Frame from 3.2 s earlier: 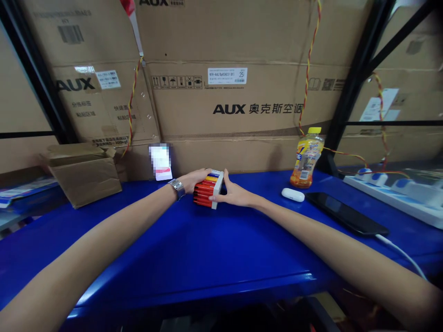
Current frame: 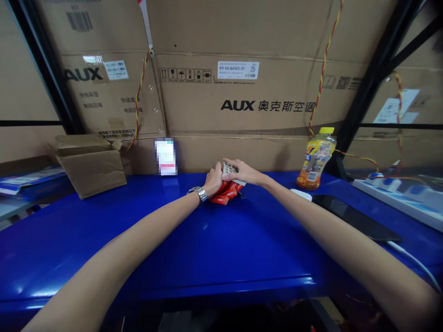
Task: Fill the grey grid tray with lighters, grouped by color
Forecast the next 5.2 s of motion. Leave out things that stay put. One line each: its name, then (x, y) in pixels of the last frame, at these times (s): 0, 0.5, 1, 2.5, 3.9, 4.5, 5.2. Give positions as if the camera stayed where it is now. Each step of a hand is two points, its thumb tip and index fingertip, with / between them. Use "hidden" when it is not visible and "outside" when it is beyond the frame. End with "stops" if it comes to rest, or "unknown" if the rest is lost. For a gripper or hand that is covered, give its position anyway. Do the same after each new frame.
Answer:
grey grid tray: (229, 172) (245, 174) (253, 173) (186, 200) (196, 199) stops
red lighter: hidden hidden hidden (218, 195) (174, 181) (179, 188) (179, 183)
right hand: (223, 177)/(223, 159) (236, 169)/(235, 159) (244, 165)/(240, 161) (212, 202)/(220, 203) (209, 189)/(210, 186) (219, 190)/(222, 191) (221, 191)/(224, 193)

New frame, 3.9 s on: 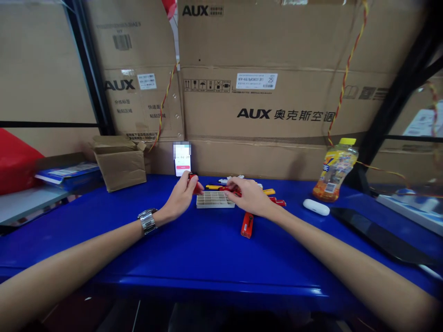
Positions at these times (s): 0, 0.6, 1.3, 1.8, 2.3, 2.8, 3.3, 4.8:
red lighter: (195, 182) (197, 189) (197, 185) (201, 187) (205, 184) stops
red lighter: hidden hidden hidden (239, 194) (237, 186) (209, 185) (202, 191) (200, 189)
left hand: (200, 176)/(200, 181) (210, 187)/(199, 193) (200, 176)/(200, 184) (199, 182)/(198, 189) (202, 179)/(199, 179) (209, 178)/(210, 185) (208, 177)/(202, 193) (199, 182)/(197, 189)
right hand: (226, 192)/(226, 189) (234, 194)/(236, 195) (236, 195)/(238, 197) (235, 197)/(240, 198) (235, 186)/(238, 187) (217, 199)/(218, 197) (224, 197)/(224, 201) (236, 194)/(237, 198)

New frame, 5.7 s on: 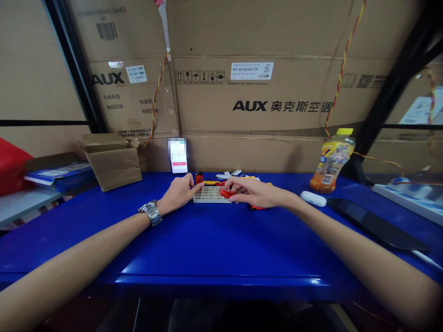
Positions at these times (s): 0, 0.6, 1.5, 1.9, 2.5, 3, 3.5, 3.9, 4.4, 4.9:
red lighter: (227, 194) (216, 191) (193, 183) (194, 180) (199, 184) (198, 185) (202, 183) stops
red lighter: hidden hidden hidden hidden hidden hidden (257, 200) (237, 192) (203, 182) (190, 188)
left hand: (203, 183)/(194, 188) (218, 196)/(218, 198) (202, 183)/(195, 189) (201, 172)/(197, 178) (196, 177)/(196, 184) (197, 178)/(194, 186) (202, 190)/(195, 196) (212, 185)/(205, 191) (212, 183)/(206, 186) (193, 176)/(192, 191)
right hand: (230, 199)/(225, 195) (222, 192)/(222, 181) (237, 181)/(233, 175) (238, 184)/(233, 180) (242, 192)/(242, 195) (248, 192)/(246, 196) (256, 200)/(257, 203) (237, 189)/(239, 189) (223, 192)/(219, 185) (224, 196)/(221, 195)

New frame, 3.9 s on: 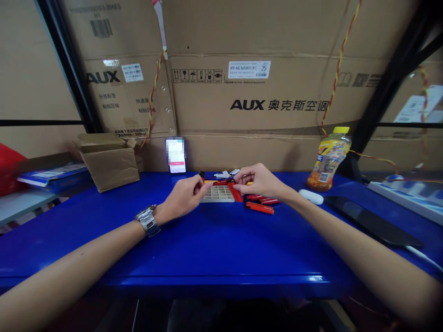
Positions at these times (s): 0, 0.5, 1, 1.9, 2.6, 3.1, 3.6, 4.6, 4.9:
red lighter: (235, 192) (200, 182) (188, 188) (194, 181) (218, 206) (215, 203) (201, 184) stops
red lighter: (260, 208) (260, 208) (260, 208) (260, 208) (260, 208) (260, 208) (260, 208) (264, 207) (243, 200)
left hand: (210, 184)/(203, 191) (210, 183)/(204, 186) (191, 176)/(190, 191) (195, 171)/(201, 179) (219, 210)/(222, 202) (216, 207)/(219, 209) (201, 183)/(202, 183) (204, 193)/(199, 197) (211, 190)/(204, 199)
right hand: (235, 188)/(237, 188) (221, 192)/(217, 185) (222, 196)/(220, 194) (226, 194)/(223, 194) (229, 197)/(228, 200) (230, 197)/(229, 200) (232, 198)/(228, 200) (252, 207)/(258, 205) (240, 195)/(243, 197)

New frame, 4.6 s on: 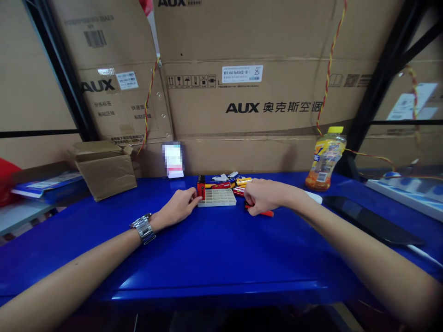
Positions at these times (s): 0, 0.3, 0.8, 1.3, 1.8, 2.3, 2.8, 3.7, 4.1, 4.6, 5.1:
red lighter: (261, 211) (240, 205) (202, 190) (188, 197) (191, 193) (200, 191) (200, 193) (208, 202) stops
dark red lighter: hidden hidden hidden hidden hidden hidden hidden (217, 184) (218, 174) (231, 179) (236, 179)
left hand: (202, 197)/(197, 203) (208, 195)/(201, 204) (208, 195)/(207, 198) (191, 186)/(193, 196) (191, 178)/(201, 192) (202, 190)/(202, 187) (197, 189)/(195, 194) (203, 196)/(196, 198) (203, 198)/(197, 199) (203, 200)/(199, 199) (207, 200)/(199, 191)
right hand: (251, 210)/(257, 208) (237, 198)/(240, 201) (219, 193)/(215, 189) (222, 198)/(219, 198) (224, 196)/(222, 199) (232, 189)/(231, 192) (232, 189)/(231, 192) (213, 187)/(216, 186) (218, 175)/(218, 176) (226, 169)/(229, 179) (237, 167)/(235, 180)

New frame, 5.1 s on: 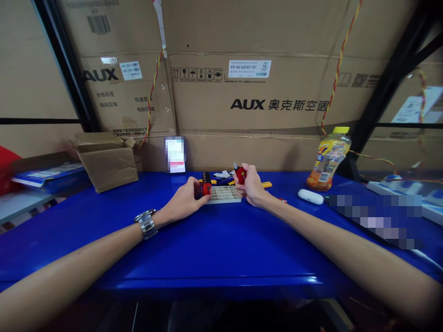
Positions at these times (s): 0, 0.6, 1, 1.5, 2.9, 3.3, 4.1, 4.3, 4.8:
dark red lighter: (240, 175) (220, 183) stops
dark red lighter: hidden hidden hidden hidden (238, 175) (242, 174) (224, 188) (224, 187) (219, 187)
left hand: (210, 196)/(202, 187) (217, 211)/(211, 179) stops
right hand: (241, 164)/(239, 177) (220, 177)/(217, 179) (225, 177)/(220, 176) (247, 189)/(250, 189) (235, 161)/(240, 181) (241, 162)/(242, 178) (221, 180)/(218, 182) (223, 178)/(221, 178) (225, 180)/(221, 176)

